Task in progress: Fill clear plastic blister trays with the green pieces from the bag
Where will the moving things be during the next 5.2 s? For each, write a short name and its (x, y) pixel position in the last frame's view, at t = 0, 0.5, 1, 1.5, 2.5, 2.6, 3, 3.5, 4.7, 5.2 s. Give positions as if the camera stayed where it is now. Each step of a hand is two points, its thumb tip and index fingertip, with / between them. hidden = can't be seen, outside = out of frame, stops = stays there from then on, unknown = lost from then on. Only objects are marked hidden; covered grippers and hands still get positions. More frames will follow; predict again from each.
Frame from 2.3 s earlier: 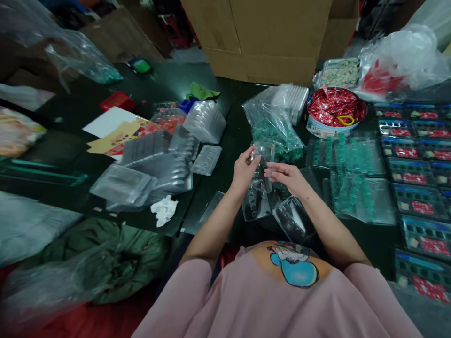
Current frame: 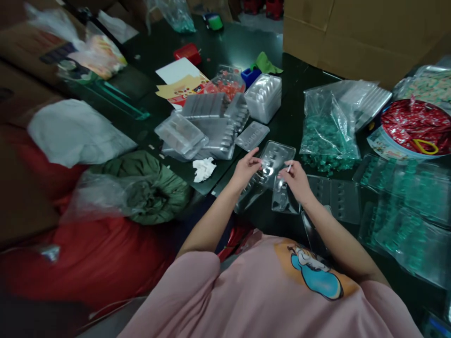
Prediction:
clear plastic blister tray: (314, 232) (314, 232) (322, 227) (330, 193) (328, 185) (324, 184) (339, 179) (351, 181) (348, 186) (347, 186)
clear plastic blister tray: (284, 195) (284, 195) (290, 192) (300, 198) stops
left hand: (262, 165)/(260, 150) (214, 171)/(215, 168) (288, 189)/(291, 184) (335, 195)/(329, 165) (331, 186)/(332, 172) (330, 183)/(329, 172) (348, 174)/(337, 168) (360, 180)/(348, 174) stops
right hand: (280, 173)/(283, 165) (325, 194)/(324, 188) (338, 216)/(334, 211) (340, 189)/(343, 174) (338, 179)/(337, 170) (336, 177)/(333, 170) (337, 181)/(341, 163) (346, 181)/(350, 164) stops

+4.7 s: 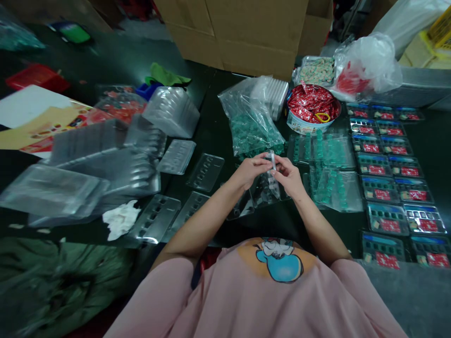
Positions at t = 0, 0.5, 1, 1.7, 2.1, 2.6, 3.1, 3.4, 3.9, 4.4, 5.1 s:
clear plastic blister tray: (272, 174) (272, 174) (272, 174) (271, 175) (270, 175) (270, 175) (264, 172) (261, 172) (258, 164) (256, 163) (254, 153)
left hand: (275, 166)/(274, 164) (274, 166)/(273, 165) (273, 165)/(272, 165) (273, 166)/(272, 165) (272, 167)/(271, 166) (271, 167)/(270, 166) (270, 162)/(268, 161) (268, 163)/(267, 160) (263, 164)/(265, 163) (261, 163)/(260, 159) (224, 143)/(221, 137)
right hand: (271, 171)/(270, 155) (270, 172)/(270, 156) (270, 172)/(270, 157) (270, 172)/(269, 158) (269, 173)/(269, 159) (268, 174)/(268, 160) (267, 166)/(266, 154) (266, 168)/(262, 154) (265, 167)/(261, 153) (264, 163)/(260, 154) (267, 150)/(267, 145)

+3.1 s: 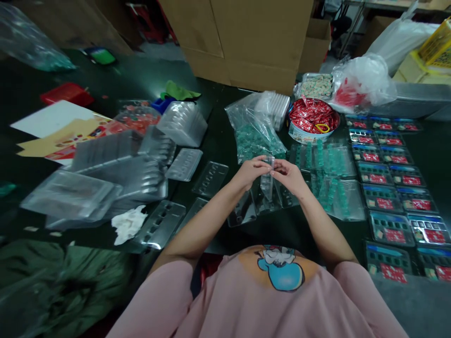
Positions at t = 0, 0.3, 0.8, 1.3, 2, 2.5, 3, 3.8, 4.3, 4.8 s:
clear plastic blister tray: (267, 179) (264, 179) (261, 172) (257, 171) (255, 160) (255, 163) (254, 176) (255, 179) stops
clear plastic blister tray: hidden hidden hidden hidden (220, 147) (215, 158) stops
left hand: (273, 170)/(271, 168) (271, 170)/(270, 168) (266, 171)/(268, 170) (265, 171)/(264, 166) (230, 152)/(228, 146) (246, 154)/(248, 154) (262, 165)/(261, 167) (264, 167)/(262, 169) stops
right hand: (270, 173)/(269, 162) (269, 175)/(266, 162) (268, 174)/(264, 161) (267, 171)/(263, 162) (270, 159)/(270, 154) (266, 160)/(268, 156) (258, 172)/(257, 161) (260, 173)/(258, 163) stops

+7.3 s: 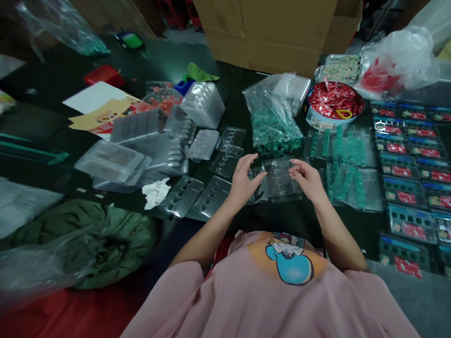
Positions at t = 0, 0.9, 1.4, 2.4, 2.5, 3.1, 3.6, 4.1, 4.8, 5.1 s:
clear plastic blister tray: (280, 177) (295, 217) stops
small green plastic piece: hidden hidden hidden (303, 151) (302, 154) (298, 161) (296, 163) hidden hidden hidden
small green plastic piece: hidden hidden hidden hidden hidden hidden hidden (279, 149) (293, 155) (294, 159)
left hand: (264, 173)/(259, 158) (271, 203)/(277, 198) (279, 176)/(283, 174) (304, 153)/(302, 151) (303, 156)/(302, 155) (296, 160)/(300, 161) (296, 163)/(297, 164) (276, 151)/(278, 151) (291, 156)/(292, 153) (295, 157)/(293, 156)
right hand: (293, 173)/(290, 162) (306, 202)/(302, 199) (301, 173)/(299, 171) (303, 152)/(303, 151) (301, 155)/(302, 154) (301, 162)/(299, 161) (301, 156)/(296, 153) (284, 153)/(279, 150) (295, 157)/(291, 156) (295, 162)/(292, 157)

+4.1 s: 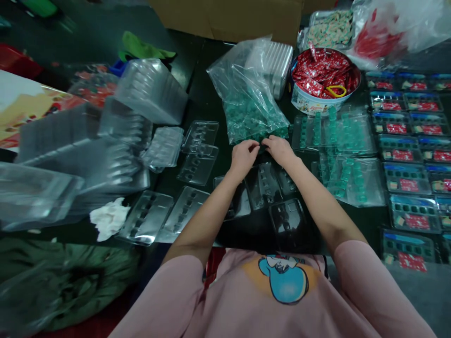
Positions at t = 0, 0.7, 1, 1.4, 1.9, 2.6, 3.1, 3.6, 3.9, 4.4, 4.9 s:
small green plastic piece: (261, 145) (278, 152) (280, 157) (282, 156) (285, 157) (285, 165) hidden hidden hidden hidden hidden
small green plastic piece: hidden hidden hidden hidden hidden hidden (265, 147) (267, 154) (286, 162) (289, 167) (288, 167)
left hand: (258, 148)/(261, 147) (276, 154)/(278, 150) (281, 155)/(279, 153) (284, 156)/(280, 154) (288, 158)/(282, 155) (285, 168)/(286, 166) (274, 164)/(278, 165) (268, 156)/(266, 156) (286, 167)/(282, 162) (288, 174)/(285, 167) (288, 171)/(280, 162)
right hand: (268, 149)/(261, 146) (281, 155)/(277, 153) (281, 161)/(277, 155) (284, 160)/(278, 155) (287, 159)/(282, 158) (297, 162)/(291, 161) (269, 151)/(262, 149) (274, 157)/(266, 152) (286, 165)/(287, 151) (288, 170)/(290, 156) (287, 169)/(291, 155)

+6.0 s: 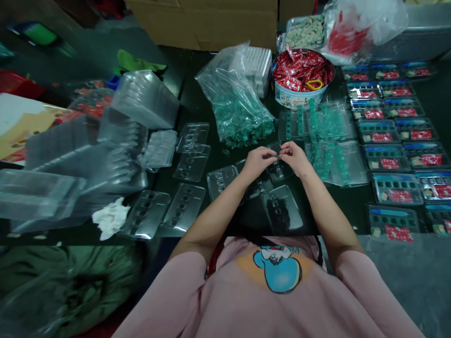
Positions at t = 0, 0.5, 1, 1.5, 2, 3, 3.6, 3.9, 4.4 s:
small green plastic piece: hidden hidden hidden hidden hidden (268, 155) (275, 162) stops
left hand: (275, 160)/(277, 156) (276, 163)/(277, 160) (273, 164)/(276, 161) (271, 164)/(274, 158) (269, 162)/(273, 162) (266, 160)/(265, 157) (270, 163)/(272, 159) (270, 166)/(274, 161) (276, 167)/(278, 166)
right hand: (280, 157)/(281, 149) (281, 156)/(281, 150) (283, 157)/(280, 153) (274, 158)/(271, 158) (276, 158)/(272, 160) (270, 159)/(270, 151) (279, 163)/(277, 160) (276, 166)/(274, 164) (280, 163)/(276, 164)

